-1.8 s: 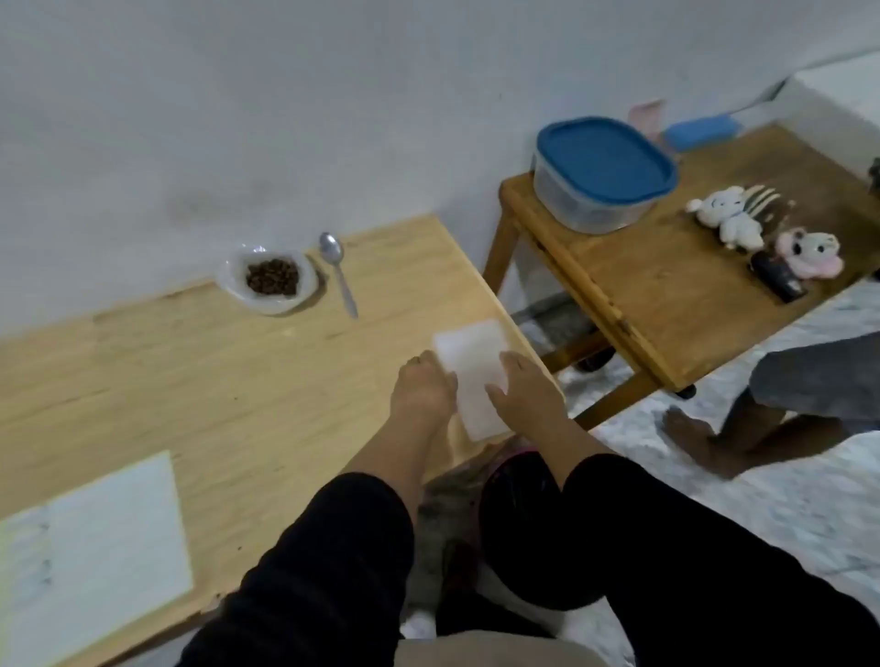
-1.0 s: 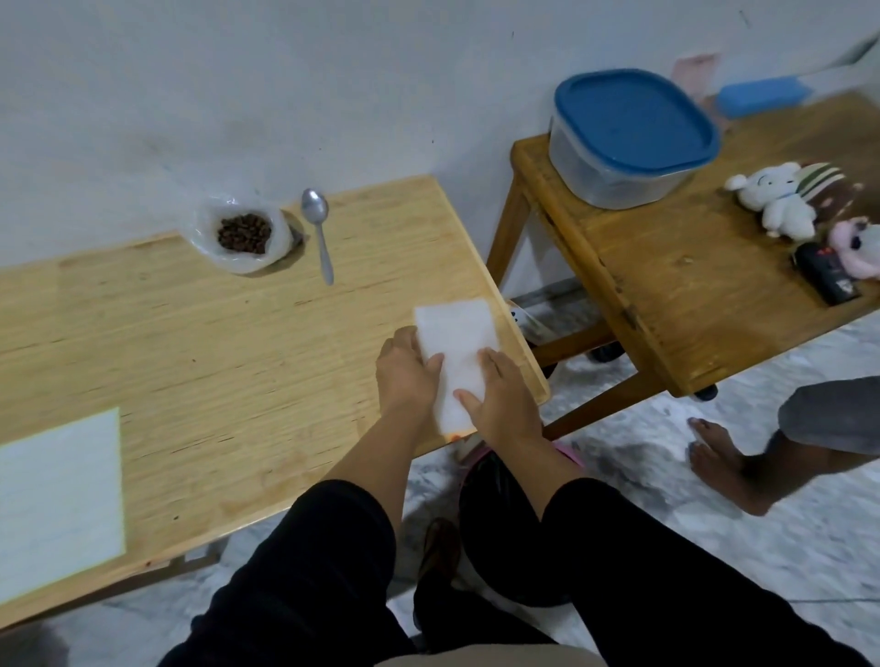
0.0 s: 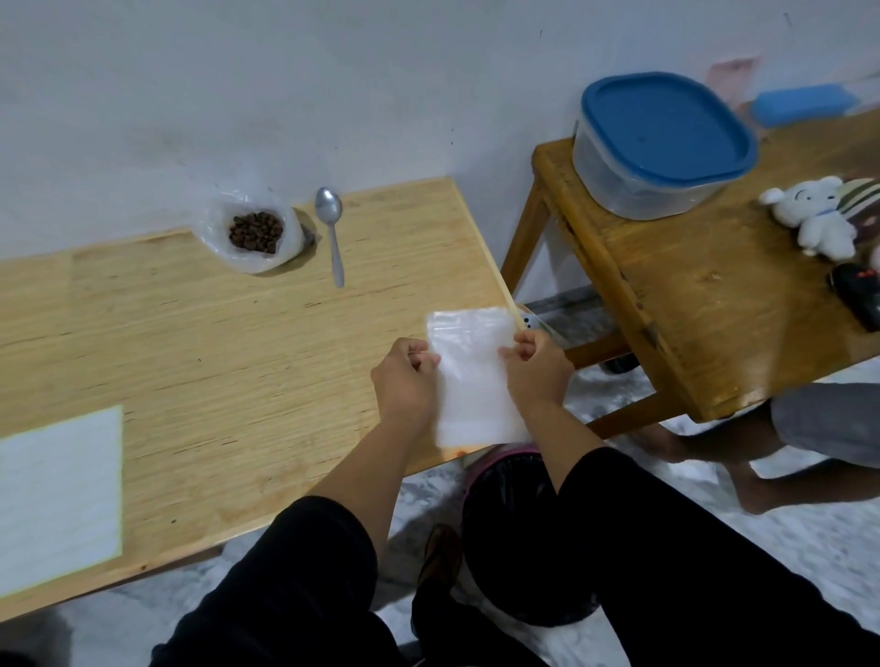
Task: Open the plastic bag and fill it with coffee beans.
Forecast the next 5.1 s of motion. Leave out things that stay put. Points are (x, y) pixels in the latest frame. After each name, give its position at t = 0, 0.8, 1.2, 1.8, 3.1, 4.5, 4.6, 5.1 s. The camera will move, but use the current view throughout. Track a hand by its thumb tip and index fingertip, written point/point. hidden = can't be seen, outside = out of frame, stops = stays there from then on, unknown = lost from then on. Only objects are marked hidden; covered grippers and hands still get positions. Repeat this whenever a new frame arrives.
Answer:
clear plastic zip bag: (474, 375) (227, 249) (111, 212) (120, 170) (138, 238) (157, 260) (161, 262) (167, 274)
metal spoon: (333, 234) (333, 234) (333, 234) (333, 234) (333, 234) (336, 225) (334, 210) (293, 218)
left hand: (425, 354)/(425, 348) (197, 212)/(159, 190) (129, 218)/(92, 177) (121, 153)/(116, 144) (199, 281)/(118, 169) (210, 261)/(139, 226) (211, 261)/(142, 228) (213, 275)/(145, 242)
right hand: (507, 343)/(517, 334) (261, 204)/(256, 198) (105, 172)/(122, 181) (131, 159)/(129, 162) (181, 211)/(152, 202) (346, 229)/(349, 236) (338, 209)/(337, 211) (271, 188)/(276, 207)

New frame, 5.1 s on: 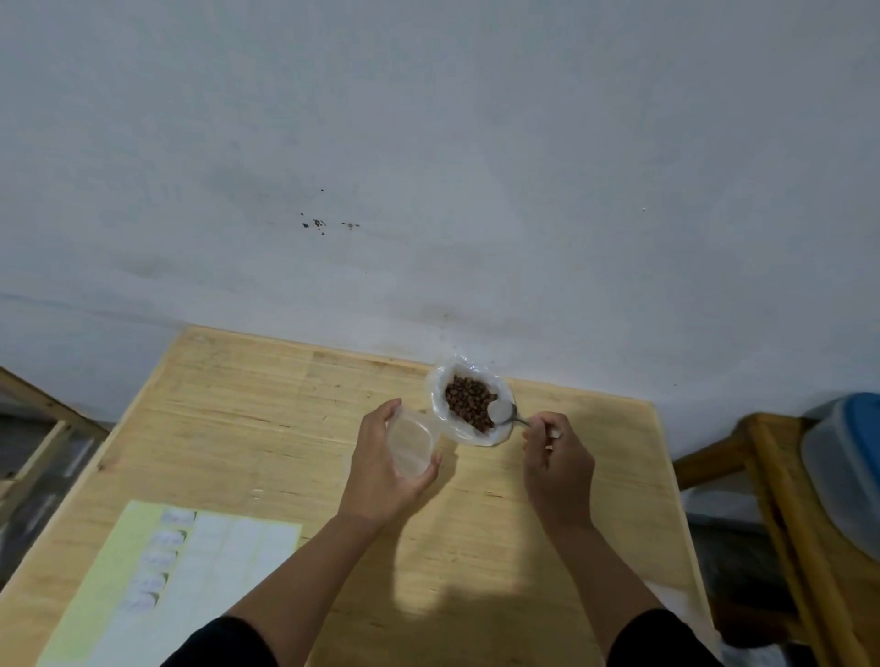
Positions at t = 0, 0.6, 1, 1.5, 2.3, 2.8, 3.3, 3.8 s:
clear plastic zip bag: (410, 446) (425, 442) (430, 446) (427, 442) (436, 439) stops
metal spoon: (523, 421) (525, 420) (511, 427) (521, 416) (521, 421) (521, 415) (509, 430) (502, 417)
left hand: (442, 457)/(398, 401) (467, 446)/(418, 392) (466, 449)/(421, 394) (464, 448)/(419, 393) (473, 443)/(428, 388) stops

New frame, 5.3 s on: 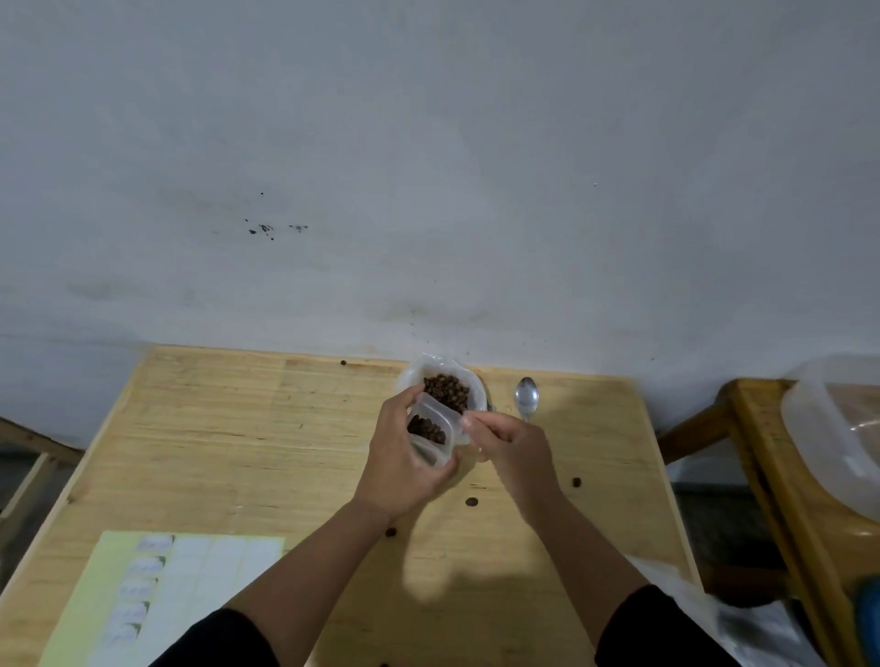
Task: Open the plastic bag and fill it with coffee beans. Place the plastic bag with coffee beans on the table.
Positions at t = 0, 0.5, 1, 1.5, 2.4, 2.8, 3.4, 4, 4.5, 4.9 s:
clear plastic zip bag: (429, 433) (408, 466) (374, 475) (343, 462) (345, 501) (325, 520) (325, 628) (347, 636) (336, 632) (336, 632)
left hand: (474, 449)/(425, 384) (410, 421)/(385, 369) (342, 394)/(338, 366) (338, 396)/(341, 398) (352, 424)/(353, 421) (316, 429)/(314, 415) (308, 590)/(310, 553) (333, 606)/(332, 573) (544, 657)/(535, 615) (611, 632)/(606, 590)
right hand: (463, 420)/(458, 415) (423, 394)/(417, 403) (428, 400)/(424, 394) (390, 403)/(382, 399) (353, 421)/(354, 421) (356, 469)/(350, 460) (353, 591)/(350, 581) (365, 634)/(389, 577) (589, 666)/(609, 635) outside

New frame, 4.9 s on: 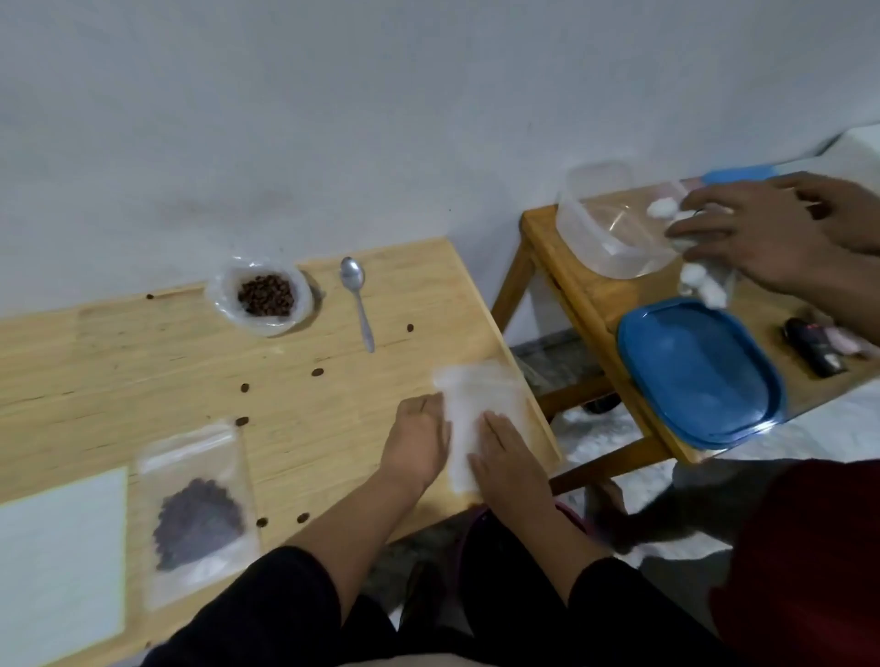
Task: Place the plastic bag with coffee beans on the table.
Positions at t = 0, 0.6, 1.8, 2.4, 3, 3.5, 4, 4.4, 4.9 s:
clear plastic zip bag: (480, 417) (476, 416) (142, 295) (128, 250) (155, 232) (176, 270) (175, 275) (163, 299) (159, 281)
left hand: (446, 416)/(442, 391) (444, 398)/(442, 397) (183, 304)/(162, 267) (156, 247)/(160, 229) (184, 227)/(173, 206) (184, 254)/(198, 233) (186, 276)/(187, 238) (242, 335)/(168, 237) (230, 318)/(180, 260)
right hand: (474, 443)/(476, 448) (463, 459)/(472, 441) (192, 278)/(168, 297) (162, 258)/(155, 243) (197, 234)/(181, 209) (202, 256)/(196, 253) (229, 264)/(199, 257) (214, 292)/(186, 285) (274, 276)/(261, 268)

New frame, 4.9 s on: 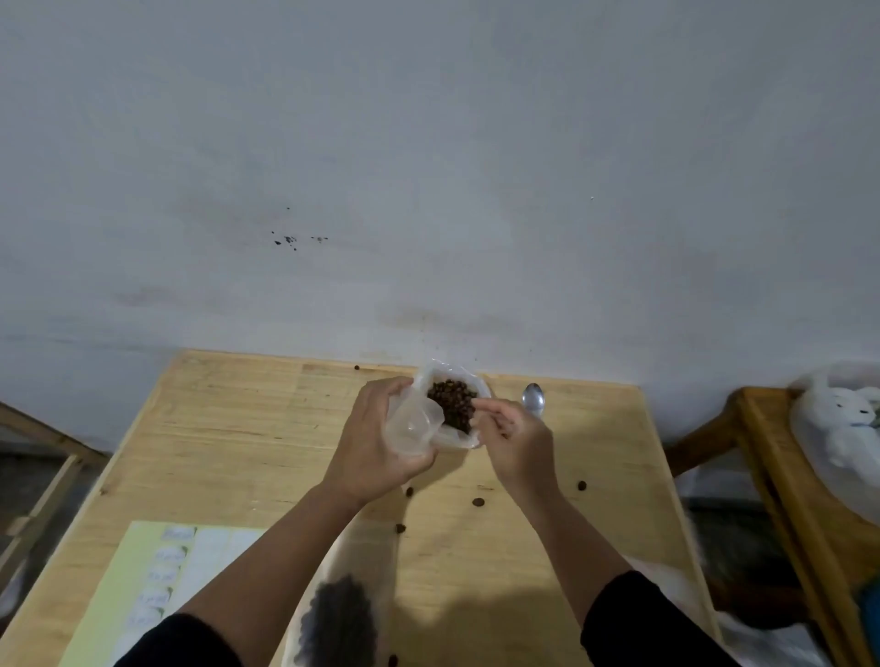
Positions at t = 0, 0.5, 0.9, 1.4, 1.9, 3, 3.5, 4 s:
metal spoon: (533, 408) (530, 424) (531, 394) (481, 425) (484, 411) (504, 409) (485, 415) (478, 388)
left hand: (438, 451)/(415, 382) (443, 450)/(401, 387) (433, 449)/(386, 386) (431, 445)/(380, 386) (439, 440)/(388, 383) (448, 443)/(400, 380) (451, 440)/(406, 379) (454, 438)/(408, 375)
right hand: (483, 414)/(473, 401) (534, 460)/(542, 450) (533, 423)/(532, 420) (498, 427)/(483, 442) (496, 411)/(493, 411) (533, 406)/(519, 406) (511, 417)/(502, 417) (520, 385)/(502, 386)

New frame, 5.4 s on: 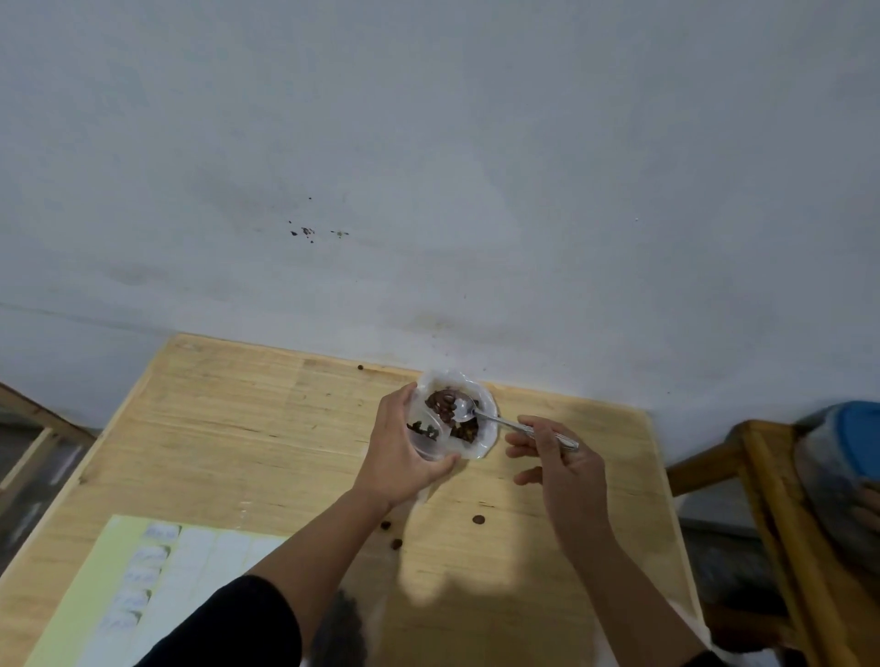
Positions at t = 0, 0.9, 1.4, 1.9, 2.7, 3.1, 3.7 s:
clear plastic zip bag: (426, 429) (433, 426) (439, 431) (451, 427) (425, 448) (403, 446) (371, 493)
metal spoon: (509, 424) (543, 442) (535, 445) (531, 526) (531, 526) (531, 526) hidden
left hand: (461, 456)/(416, 386) (467, 452)/(426, 380) (480, 461)/(433, 389) (500, 487)/(440, 367) (379, 369)/(387, 344) (386, 377)/(389, 379) (363, 400)/(369, 401)
right hand: (539, 423)/(519, 419) (555, 475)/(554, 468) (541, 478)/(538, 483) (470, 410)/(465, 410) (469, 377)/(458, 379) (435, 380)/(431, 380) (375, 405)/(377, 407)

